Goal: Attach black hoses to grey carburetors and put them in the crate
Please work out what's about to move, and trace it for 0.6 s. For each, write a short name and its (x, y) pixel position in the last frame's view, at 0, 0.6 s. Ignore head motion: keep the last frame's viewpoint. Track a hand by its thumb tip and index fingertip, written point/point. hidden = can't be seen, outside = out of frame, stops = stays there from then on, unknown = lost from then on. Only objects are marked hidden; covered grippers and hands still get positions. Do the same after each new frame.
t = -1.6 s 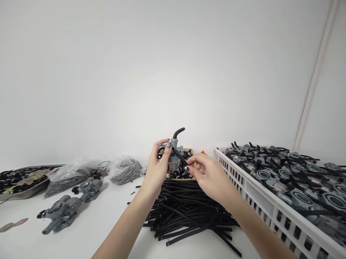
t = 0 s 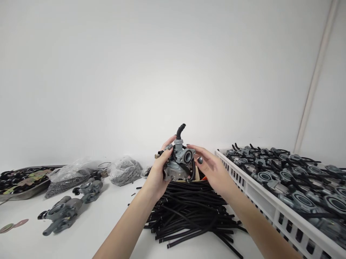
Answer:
grey carburetor with black hose: (179, 162) (194, 184)
left hand: (172, 146)/(175, 138) (184, 154)/(197, 155)
right hand: (193, 156)/(187, 145) (205, 155)/(197, 148)

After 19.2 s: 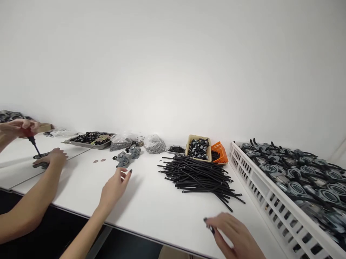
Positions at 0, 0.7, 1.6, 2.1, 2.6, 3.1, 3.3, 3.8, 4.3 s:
grey carburetor: (123, 160) (142, 187) (211, 200) (203, 192) stops
metal cap with bent black rubber tip: hidden hidden hidden (211, 159) (205, 172) (208, 178) stops
left hand: (130, 173)/(127, 173) (141, 189)/(140, 192) (217, 210)/(217, 195) (207, 201)/(210, 188) (205, 197)/(207, 185) stops
right hand: (215, 232)/(204, 227) (211, 189)/(203, 188) (195, 151)/(193, 152) (213, 155)/(212, 156) (208, 171)/(205, 163) (210, 178)/(205, 167) (211, 182)/(205, 169) (211, 187)/(205, 176) (210, 187)/(203, 182)

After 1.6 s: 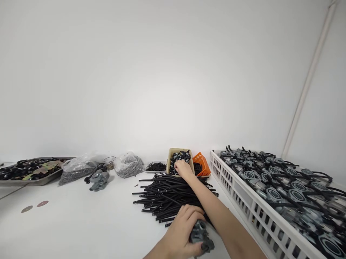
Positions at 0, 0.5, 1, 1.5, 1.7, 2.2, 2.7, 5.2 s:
grey carburetor: (200, 235) (190, 222) (189, 221) (189, 219) stops
metal cap with bent black rubber tip: hidden (194, 175) (190, 195) (194, 203) (194, 205) (193, 203) (192, 204) hidden
left hand: (208, 248)/(206, 224) (195, 235)/(197, 215) (193, 229)/(193, 210) stops
right hand: (177, 167)/(174, 169) (196, 172)/(195, 172) (193, 194)/(188, 182) (196, 203)/(189, 189) (197, 208)/(189, 192) (198, 215)/(190, 200) (197, 215)/(189, 209) unknown

